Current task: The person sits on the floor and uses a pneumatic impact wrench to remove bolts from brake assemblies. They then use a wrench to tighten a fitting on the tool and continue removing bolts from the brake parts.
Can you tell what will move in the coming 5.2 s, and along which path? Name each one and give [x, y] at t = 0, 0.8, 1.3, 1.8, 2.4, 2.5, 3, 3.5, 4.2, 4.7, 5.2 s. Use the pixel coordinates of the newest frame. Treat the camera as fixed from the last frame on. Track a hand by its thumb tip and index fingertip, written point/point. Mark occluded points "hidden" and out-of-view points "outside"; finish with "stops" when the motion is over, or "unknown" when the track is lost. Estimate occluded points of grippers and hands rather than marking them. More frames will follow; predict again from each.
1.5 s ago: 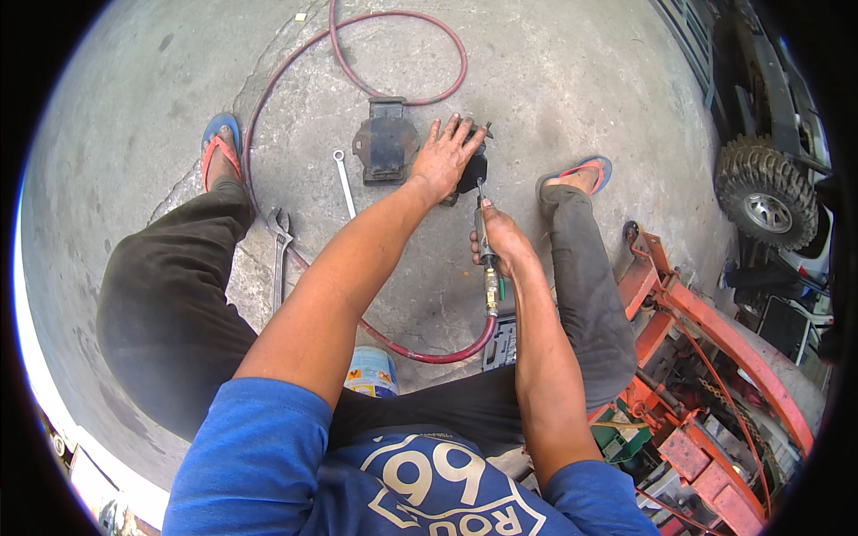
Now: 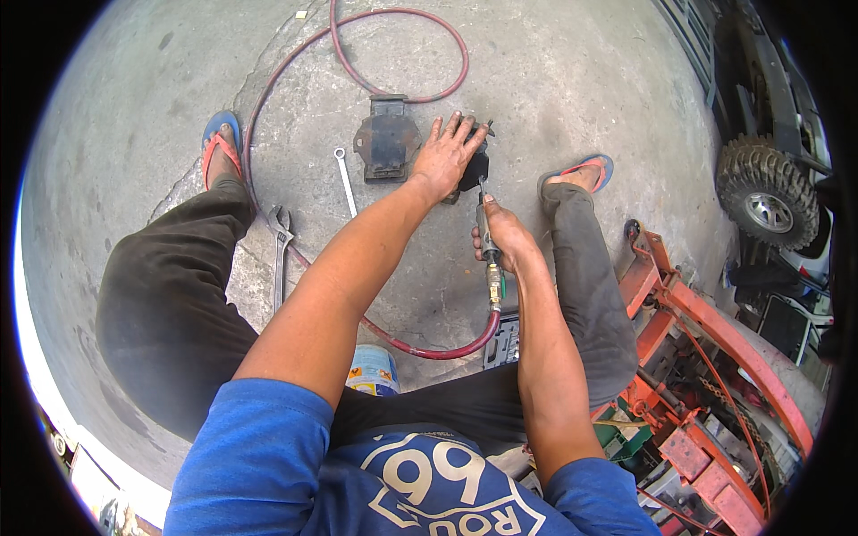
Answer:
red air hose: [437, 355] [438, 355] [438, 356] [439, 354] [433, 358] [430, 359] [417, 360] stops
brass air inlet fitting: [493, 264] [493, 264] [493, 264] [494, 263] [487, 266] [484, 269] [474, 276] stops
right hand: [486, 196]/[474, 214] [487, 197]/[474, 214] [487, 197]/[473, 216] [487, 196]/[474, 214] [483, 198]/[473, 218] [481, 199]/[473, 219] [473, 205]/[471, 223] stops

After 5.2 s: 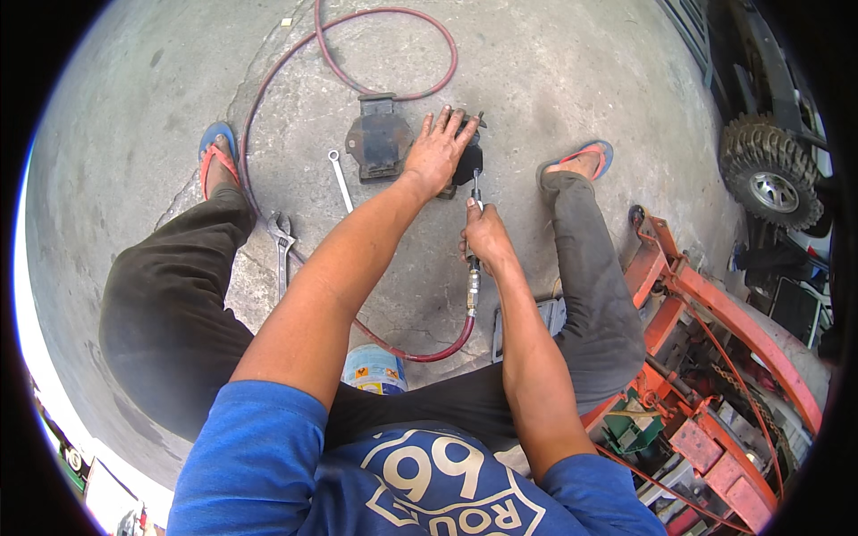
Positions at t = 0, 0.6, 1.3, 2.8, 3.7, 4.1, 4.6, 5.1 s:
silver pneumatic die grinder: [475, 228] [476, 227] [477, 226] [494, 218] [494, 226] [491, 222] stops
red air hose: [420, 358] [422, 358] [426, 359] [456, 345] [457, 355] [454, 352] stops
brass air inlet fitting: [473, 271] [476, 269] [480, 268] [508, 251] [507, 261] [504, 257] stops

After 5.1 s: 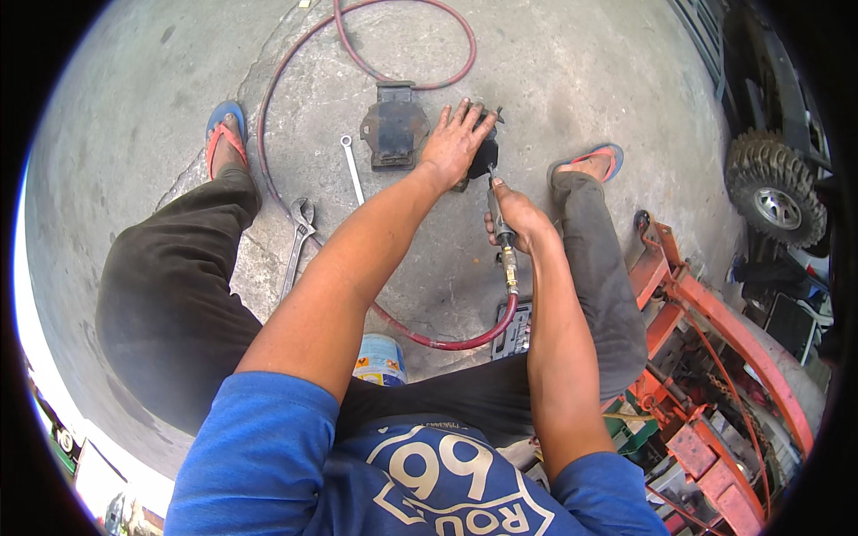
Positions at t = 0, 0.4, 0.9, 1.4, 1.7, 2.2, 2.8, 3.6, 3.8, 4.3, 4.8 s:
silver pneumatic die grinder: [499, 216] [497, 220] [494, 224] [448, 223] [410, 212] [358, 303] [248, 449] [190, 353] [247, 305] [243, 347] [298, 301]
red air hose: [453, 346] [444, 349] [433, 353] [376, 356] [386, 330] [376, 375] [279, 203] [272, 187] [275, 173] [273, 135] [366, 371]
brass air inlet fitting: [507, 251] [503, 255] [499, 260] [434, 284] [405, 283] [385, 337] [312, 420] [288, 369] [302, 353] [313, 375] [342, 357]
left hand: [455, 152]/[494, 113] [455, 151]/[494, 112] [454, 152]/[493, 112] [410, 190]/[393, 189] [382, 193]/[427, 210] [330, 298]/[368, 258] outside/[256, 440] [66, 422]/[177, 299] [129, 296]/[254, 251] [102, 321]/[254, 340] [201, 216]/[319, 277]

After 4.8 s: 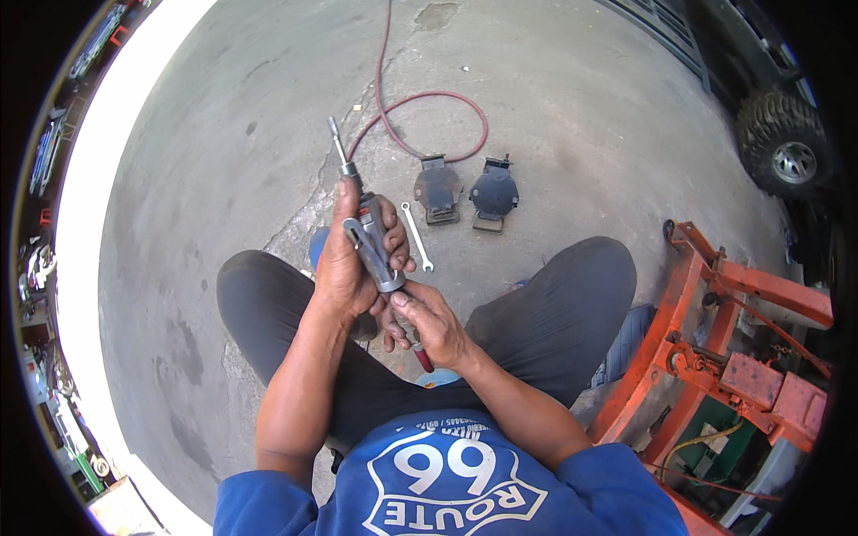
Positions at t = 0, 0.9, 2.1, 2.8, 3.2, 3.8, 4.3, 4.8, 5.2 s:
silver pneumatic die grinder: [371, 241] [393, 252] [554, 216] [346, 259] [340, 252] [346, 249] stops
red air hose: [425, 362] [436, 344] [434, 353] stops
brass air inlet fitting: [398, 300] [419, 296] [506, 257] [405, 299] [400, 282] [405, 274] [412, 280] stops
left hand: [330, 178]/[384, 223] [367, 185]/[408, 204] [451, 271]/[435, 266] [322, 171]/[352, 191] [317, 181]/[342, 198] [316, 187]/[341, 203] stops
right hand: [398, 294]/[377, 314] [413, 242]/[389, 243] [553, 185]/[513, 185] [401, 276]/[382, 304] [394, 277]/[388, 301] [395, 278]/[403, 282] [397, 267]/[408, 265] [399, 269]/[407, 270] [396, 272]/[404, 274]

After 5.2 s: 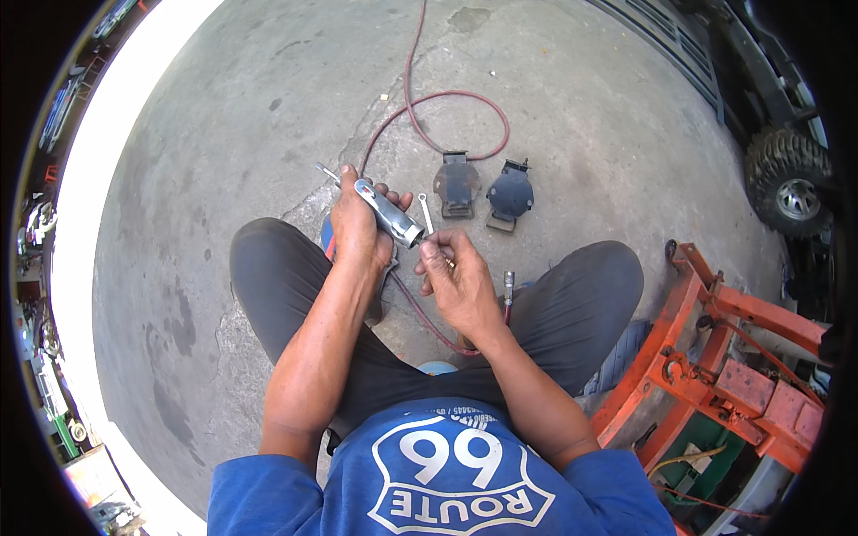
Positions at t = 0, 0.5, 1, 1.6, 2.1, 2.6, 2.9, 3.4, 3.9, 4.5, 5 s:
silver pneumatic die grinder: [387, 214] [381, 209] [382, 222] [406, 240] [431, 297] [423, 299] stops
brass air inlet fitting: [437, 255] [451, 246] [621, 276] hidden hidden [677, 222] [654, 180] [642, 161] [540, 162] [472, 175] [478, 189]
white thread seal tape roll: hidden hidden [370, 357] [370, 357] [370, 357] [370, 357] [370, 357] [380, 354] [196, 230] [413, 149] [425, 181]
left hand: [346, 166]/[370, 184] [341, 167]/[365, 183] [355, 182]/[370, 196] [412, 240]/[388, 236] [439, 310]/[432, 298] [440, 155]/[426, 150] [269, 140]/[265, 131] [393, 366]/[372, 345] [229, 243]/[206, 227] [408, 152]/[402, 133] [425, 166]/[430, 166]
right hand: [421, 251]/[427, 255] [444, 252]/[449, 240] [619, 273]/[618, 262] [543, 318]/[543, 307] [568, 336]/[572, 327] [672, 226]/[678, 217] [652, 173]/[653, 169] [639, 164]/[645, 148] [536, 168]/[540, 138] [478, 166]/[458, 159] [442, 188]/[442, 160]

